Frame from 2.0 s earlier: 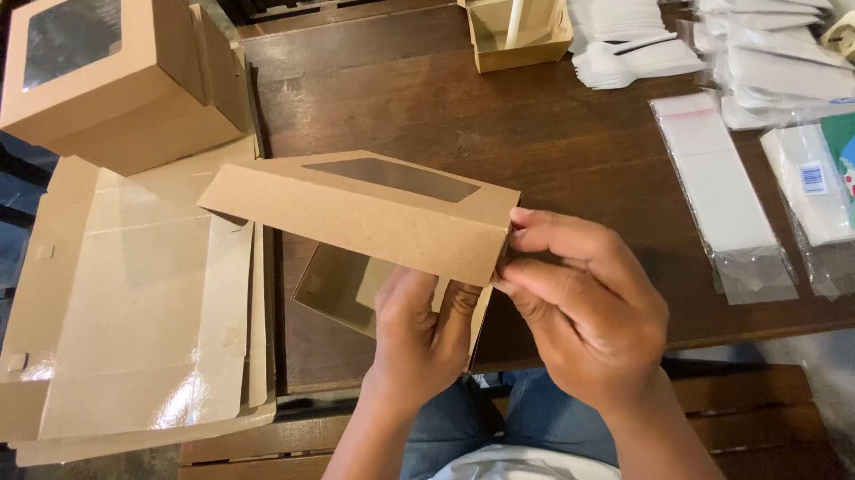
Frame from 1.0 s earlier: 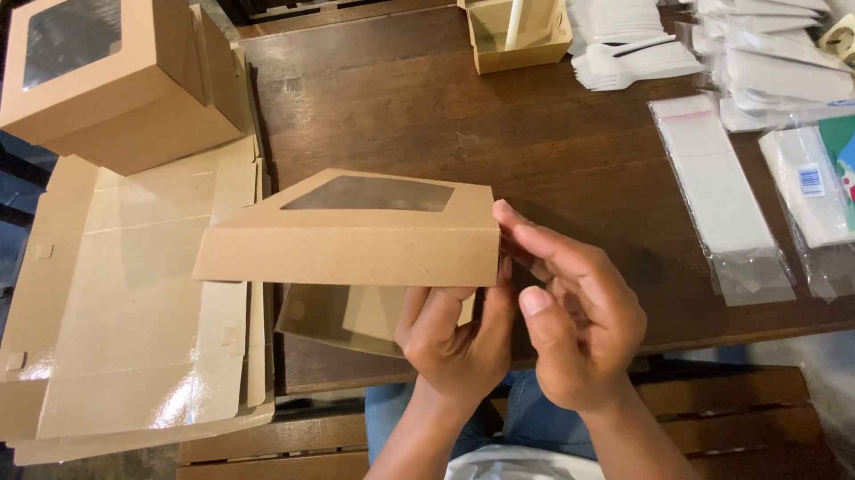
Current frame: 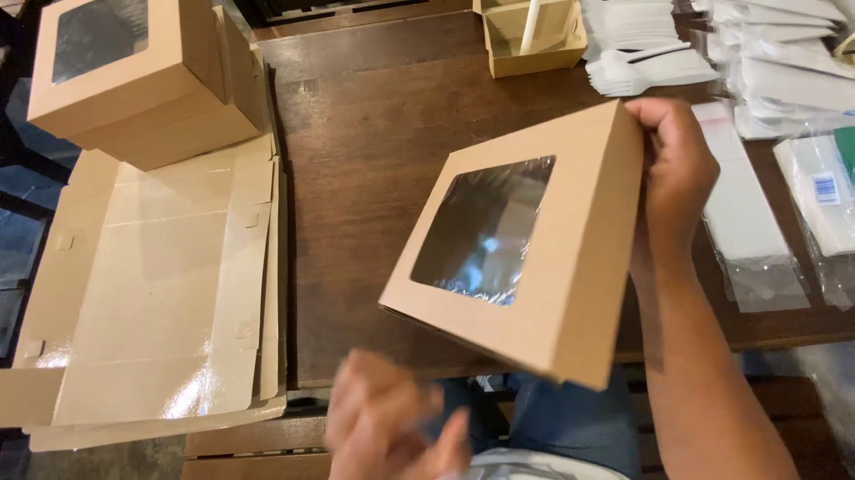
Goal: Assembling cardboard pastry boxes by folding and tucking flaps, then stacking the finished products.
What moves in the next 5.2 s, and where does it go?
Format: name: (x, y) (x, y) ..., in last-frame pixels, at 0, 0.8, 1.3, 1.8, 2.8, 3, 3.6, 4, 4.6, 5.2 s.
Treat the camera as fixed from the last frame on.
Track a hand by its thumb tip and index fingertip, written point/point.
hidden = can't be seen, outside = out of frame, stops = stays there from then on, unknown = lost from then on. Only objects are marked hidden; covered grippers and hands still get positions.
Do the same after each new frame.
brown cardboard pastry box with window lid: (514, 240) (481, 187) (478, 173) (471, 172) (467, 191) (468, 185) (459, 182) (452, 172) stops
left hand: (466, 411)/(440, 394) (477, 250)/(465, 184) (484, 265)/(457, 188) (476, 272)/(446, 192) (466, 264)/(446, 259) (459, 266)/(448, 262) (424, 269)/(427, 257) (420, 274)/(423, 253) (428, 270)/(425, 258) (438, 275)/(432, 263)
right hand: (637, 137)/(619, 120) (554, 294)/(547, 246) (539, 256)/(537, 263) (539, 259)/(531, 267) (485, 277)/(489, 273) (484, 281)/(486, 273) (477, 261)/(474, 262) (461, 249)/(462, 250) (460, 256)/(468, 247) (464, 261)/(465, 258)

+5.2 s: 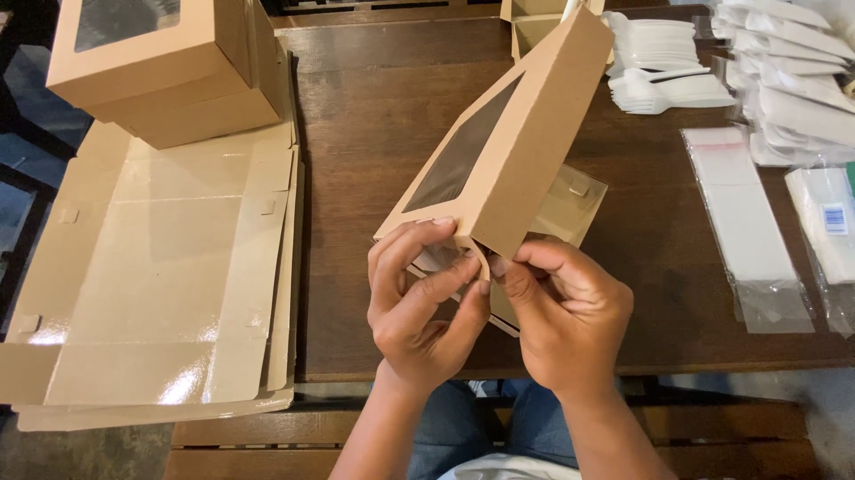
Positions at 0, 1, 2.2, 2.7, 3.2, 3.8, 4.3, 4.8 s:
brown cardboard pastry box with window lid: (501, 171) (499, 167) (506, 180) (509, 181) (504, 175) (504, 177) (502, 177) (521, 188)
left hand: (478, 274)/(476, 261) (470, 276)/(468, 261) (468, 269)/(463, 274) (472, 269)/(470, 266) (474, 275)/(475, 260) (473, 278)/(469, 258) (467, 282)/(467, 260) (458, 276)/(465, 260)
right hand: (502, 262)/(502, 259) (499, 262)/(495, 261) (492, 274)/(494, 275) (499, 271)/(507, 268) (502, 262)/(508, 268) (499, 267)/(509, 256) stops

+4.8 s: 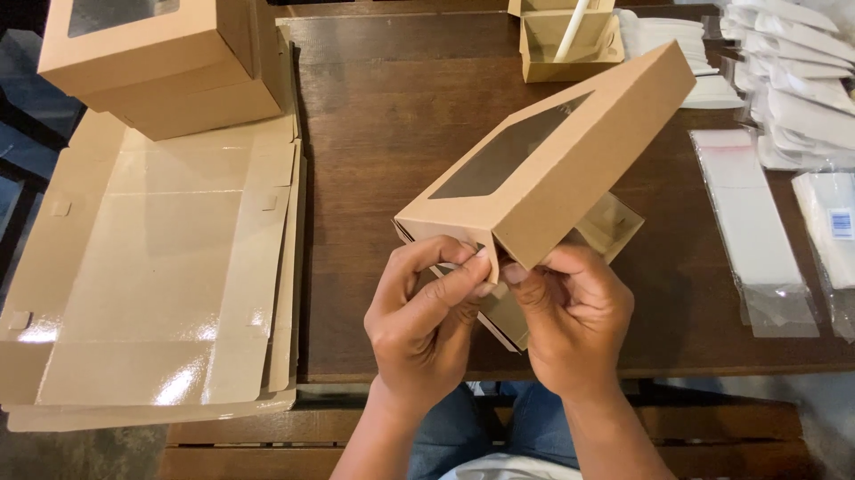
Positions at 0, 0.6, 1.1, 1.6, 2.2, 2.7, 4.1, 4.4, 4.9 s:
brown cardboard pastry box with window lid: (541, 189) (543, 204) (559, 211) (564, 206) (561, 223) (579, 247) (616, 285) stops
left hand: (475, 279)/(484, 263) (481, 268)/(483, 249) (479, 272)/(490, 249) (491, 287)/(490, 262) (482, 280)/(515, 254) (474, 284)/(504, 245) (506, 340)/(516, 259) (506, 339)/(520, 259) (512, 336)/(520, 263)
right hand: (513, 271)/(518, 257) (516, 268)/(525, 257) (512, 273)/(522, 262) (528, 278)/(527, 260) (493, 289)/(499, 267) (497, 302)/(515, 276) (539, 320)/(560, 307) (524, 333)/(569, 308) (534, 315)/(563, 301)

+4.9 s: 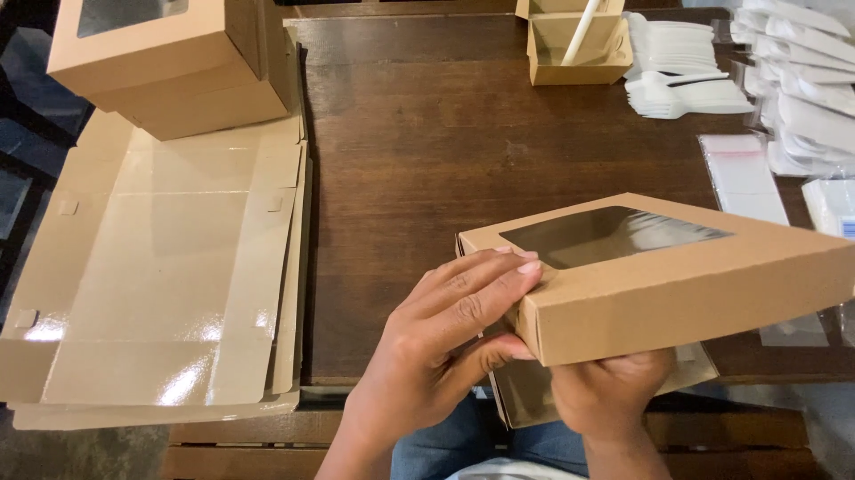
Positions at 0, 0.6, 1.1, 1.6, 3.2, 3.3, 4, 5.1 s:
brown cardboard pastry box with window lid: (625, 291) (603, 251) (589, 261) (561, 259) (536, 218) (536, 216) (524, 183) (529, 220)
left hand: (523, 345)/(532, 271) (492, 306)/(475, 220) (466, 262)/(472, 214) (428, 220)/(424, 180) (423, 210)/(425, 163) (413, 209)/(423, 171) (400, 175)/(399, 196) (407, 219)/(399, 229)
right hand: (542, 321)/(572, 307) (491, 312)/(484, 300) (550, 347)/(526, 310) (667, 301)/(775, 230) (599, 180)/(601, 172) (601, 180)/(604, 172) (620, 172)/(607, 184) (600, 186)/(604, 189)

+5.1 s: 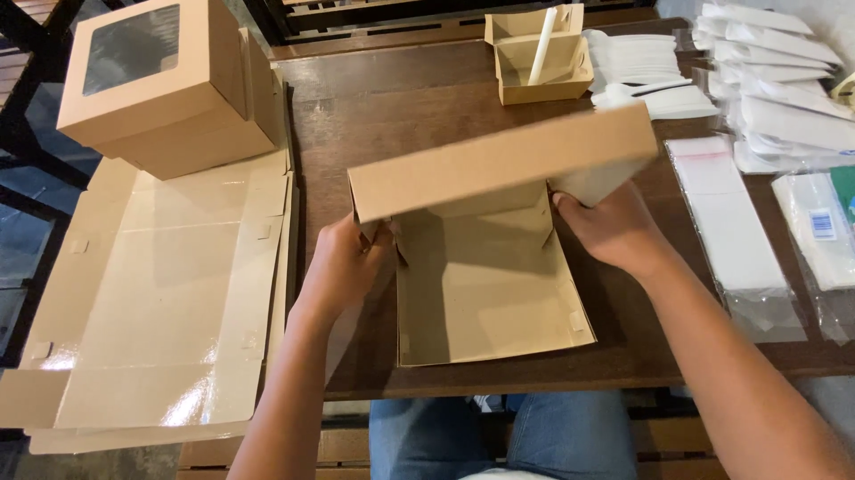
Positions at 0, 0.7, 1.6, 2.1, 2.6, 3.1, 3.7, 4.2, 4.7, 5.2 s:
brown cardboard pastry box with window lid: (494, 233) (500, 272) (454, 199) (455, 200) (455, 202) (456, 197) (450, 195) (442, 200) (435, 202) (435, 197)
left hand: (380, 239)/(373, 248) (364, 270)/(362, 205) (363, 235)/(365, 227) (383, 242)/(367, 234) (377, 247)/(382, 262) (375, 248)/(384, 274) (427, 251)/(379, 208) (446, 250)/(382, 198) (476, 296)/(465, 225) (490, 275)/(489, 232)
right hand: (563, 197)/(568, 199) (574, 230)/(568, 161) (541, 246)/(555, 194) (530, 257)/(546, 210) (535, 256)/(543, 217) (522, 267)/(541, 212) (526, 275)/(523, 240) (503, 278)/(499, 268) (508, 280)/(502, 264) (504, 287)/(492, 269)

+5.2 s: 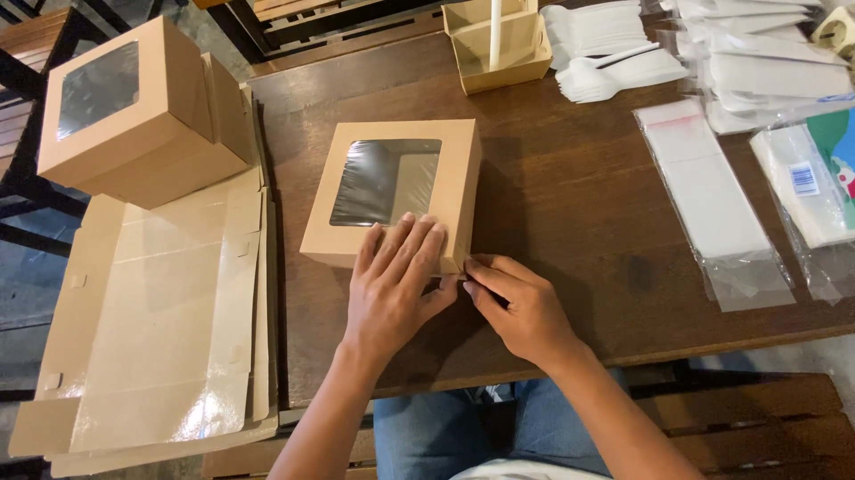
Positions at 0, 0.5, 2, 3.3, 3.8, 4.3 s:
brown cardboard pastry box with window lid: (394, 197) (395, 196) (421, 203) (426, 195) (426, 202) (423, 208)
left hand: (455, 268)/(443, 226) (456, 271)/(451, 231) (339, 245)/(319, 209) (353, 173)/(329, 140) (349, 190)/(331, 172) (348, 195)/(327, 160)
right hand: (467, 280)/(454, 262) (472, 279)/(457, 277) (503, 219)/(496, 177) (461, 133)/(483, 106) (515, 213)/(521, 186) (505, 145)/(490, 134)

